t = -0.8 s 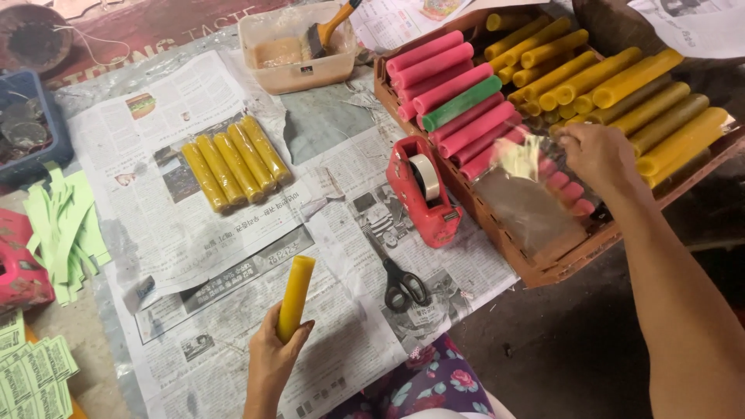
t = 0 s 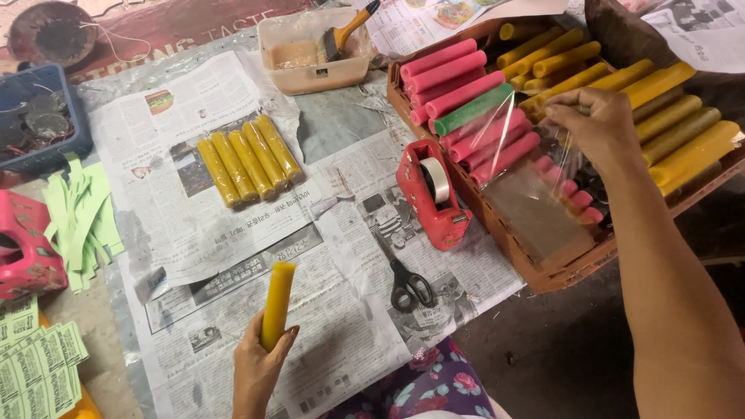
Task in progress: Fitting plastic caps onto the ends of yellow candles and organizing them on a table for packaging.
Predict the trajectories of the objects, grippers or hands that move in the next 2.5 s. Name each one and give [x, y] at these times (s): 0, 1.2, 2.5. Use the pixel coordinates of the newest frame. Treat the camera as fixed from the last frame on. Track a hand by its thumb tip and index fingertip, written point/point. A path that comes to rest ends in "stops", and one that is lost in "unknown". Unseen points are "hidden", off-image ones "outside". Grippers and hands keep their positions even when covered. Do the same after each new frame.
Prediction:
yellow candle: [277, 305] [279, 300] [356, 221]
clear plastic wrapper sheet: [530, 137] [574, 130] [297, 299]
left hand: [295, 329]/[277, 311] [297, 325]/[279, 309] [346, 309]/[328, 277]
right hand: [558, 112]/[555, 111] [604, 124]/[595, 123] [375, 238]/[365, 204]

